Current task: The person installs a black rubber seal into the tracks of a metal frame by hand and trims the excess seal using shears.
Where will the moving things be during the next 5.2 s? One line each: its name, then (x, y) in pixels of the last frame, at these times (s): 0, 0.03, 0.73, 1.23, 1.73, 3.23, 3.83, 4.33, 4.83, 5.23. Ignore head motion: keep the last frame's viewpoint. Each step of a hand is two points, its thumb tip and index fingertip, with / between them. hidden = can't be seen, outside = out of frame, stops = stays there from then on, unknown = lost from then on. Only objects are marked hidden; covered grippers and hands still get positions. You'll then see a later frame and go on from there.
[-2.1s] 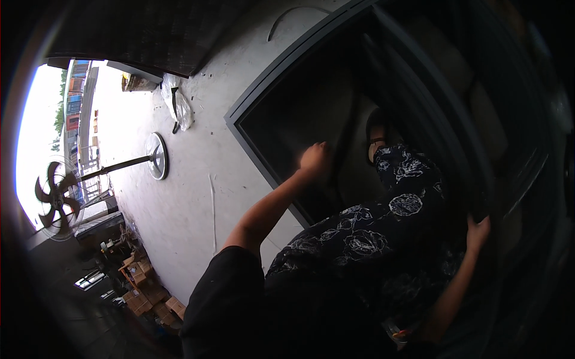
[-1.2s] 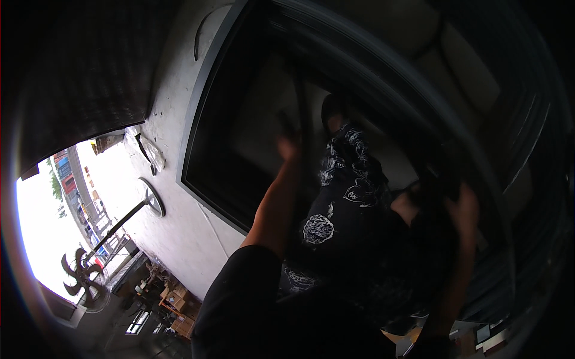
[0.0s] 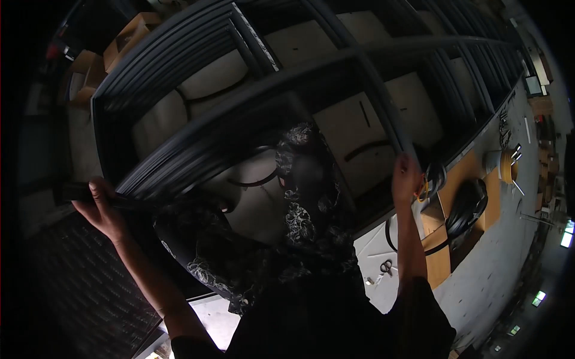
black rubber seal strip: (130, 203) (133, 199) (235, 210) (228, 191) (218, 216) (230, 222) (196, 193) (203, 186) (200, 199) (208, 220)
shears with red and yellow handles: (422, 188) (422, 188) (397, 157) (301, 205) (288, 214) (283, 223) (270, 208) (252, 198) (257, 207) (258, 184)
left hand: (96, 186)/(95, 176) (96, 182)/(97, 170) (216, 184)/(232, 181) (216, 215)/(217, 210) (202, 237)/(206, 233) (214, 245)/(223, 242) (177, 211)/(187, 201) (189, 201)/(188, 190) (183, 216)/(198, 217) (183, 217)/(203, 220)
right hand: (395, 161)/(397, 157) (410, 164)/(411, 162) (395, 153)/(396, 144) (298, 228)/(303, 211) (294, 240)/(291, 223) (290, 257)/(288, 225) (270, 239)/(274, 199) (256, 225)/(251, 190) (257, 236)/(256, 202) (256, 201)/(257, 184)

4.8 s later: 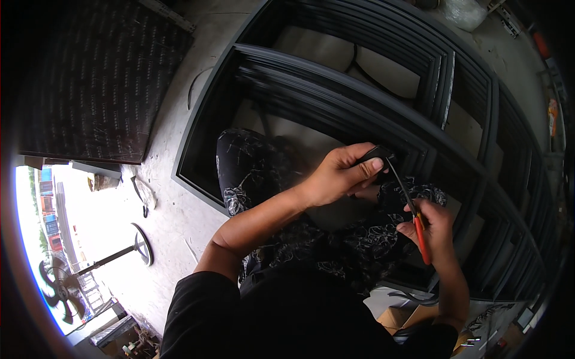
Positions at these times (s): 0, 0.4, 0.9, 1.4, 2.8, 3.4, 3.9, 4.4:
black rubber seal strip: (376, 158) (356, 174) (353, 144) (309, 115) (208, 119) (222, 150) (222, 154) (224, 140)
shears with red and yellow handles: (415, 214) (431, 203) (368, 181) (348, 139) (229, 83) (237, 120) (231, 122) (225, 124)
left hand: (381, 161)/(382, 173) (372, 159)/(377, 178) (362, 122)/(373, 119) (295, 76)/(309, 71) (205, 11)/(204, 12) (229, 74)/(228, 75) (231, 68)/(229, 62) (231, 69)/(221, 64)
right hand: (394, 230)/(410, 208) (412, 207)/(422, 199) (348, 182)/(362, 166) (325, 143)/(338, 125) (206, 77)/(220, 68) (235, 112)/(231, 115) (237, 112)/(226, 111) (238, 109)/(229, 109)

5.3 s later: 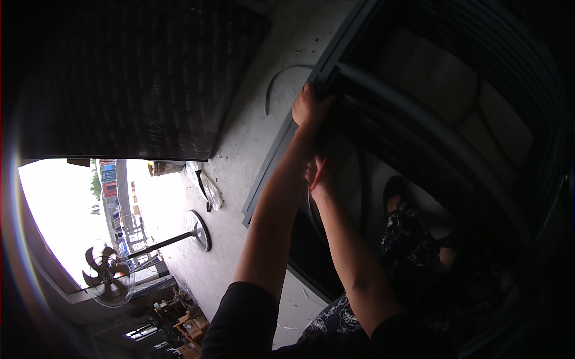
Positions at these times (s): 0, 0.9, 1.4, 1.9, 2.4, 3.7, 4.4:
black rubber seal strip: (310, 197) (319, 142) (312, 191) (324, 136) (299, 221) (314, 122) (312, 114)
shears with red and yellow handles: (318, 171) (320, 158) (324, 153) (324, 155) hidden hidden hidden
left hand: (331, 96)/(313, 89) (329, 89)/(311, 88) (323, 100)/(308, 97) (329, 95)/(311, 94) (320, 104)/(307, 92) (311, 135)/(308, 136) (313, 116)/(298, 111)
right hand: (316, 152)/(312, 153) (323, 143)/(319, 138) (336, 137)/(320, 131) (330, 144)/(321, 137) (318, 152)/(307, 145) (312, 169)/(305, 167) (303, 170)/(297, 168)

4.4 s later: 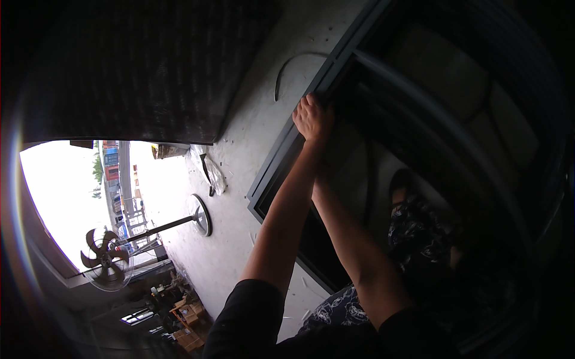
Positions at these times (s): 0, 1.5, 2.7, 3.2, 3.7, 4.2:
black rubber seal strip: (325, 101) (302, 139) (318, 109) (316, 105) (287, 153) (291, 152)
left hand: (327, 102)/(312, 96) (303, 146)/(282, 131) (312, 111)/(303, 101) (316, 110)/(304, 102) (288, 164)/(275, 155) (287, 160)/(274, 146)
right hand: (312, 157)/(306, 154) (284, 202)/(286, 194) (272, 217)/(272, 209) (273, 211)/(275, 201) (280, 216)/(282, 210) (282, 211)/(283, 207)

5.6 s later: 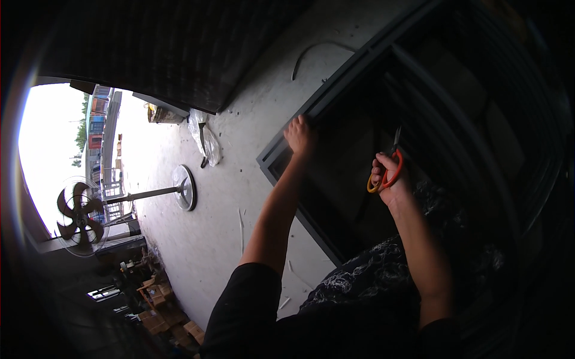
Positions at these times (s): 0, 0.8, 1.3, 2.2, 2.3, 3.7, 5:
black rubber seal strip: (320, 115) (313, 120) (307, 126) (325, 98) stops
shears with red and yellow handles: (390, 163) (382, 159) (378, 160) (508, 274) (507, 271) (462, 249) (487, 229)
black rubber seal strip: hidden hidden hidden hidden hidden (376, 167) (420, 151)
left hand: (309, 124)/(302, 117) (303, 136)/(300, 127) (288, 159)/(277, 152) (464, 193)/(466, 178) (461, 193)/(464, 179) (388, 185)/(378, 184) (421, 131)/(411, 141)
right hand: (378, 154)/(380, 155) (371, 149)/(372, 150) (367, 152)/(368, 152) (515, 262)/(516, 258) (513, 259)/(513, 255) (464, 247)/(465, 241) (484, 232)/(491, 227)

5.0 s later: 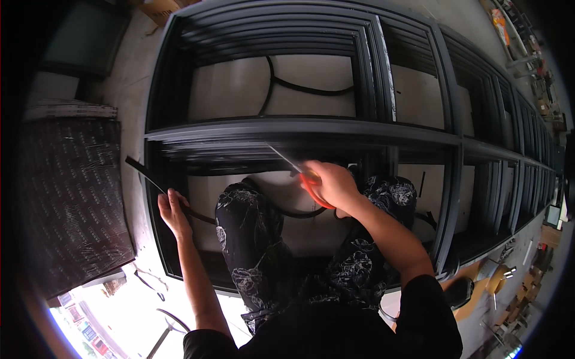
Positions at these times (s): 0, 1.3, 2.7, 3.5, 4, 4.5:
shears with red and yellow handles: (304, 177) (348, 282) (357, 287) (365, 283) (365, 277) (354, 281)
black rubber seal strip: (180, 203) (286, 248) (217, 311) (181, 262) (233, 236) (241, 275)
left hand: (172, 190)/(176, 199) (292, 289)/(288, 280) (184, 308)/(189, 308) (179, 311)/(174, 306) (220, 244)/(215, 240) (294, 322)/(295, 323)
right hand: (303, 182)/(308, 170) (335, 294)/(334, 286) (344, 303)/(347, 286) (340, 290)/(349, 274) (340, 289)/(347, 281) (347, 283)/(335, 301)

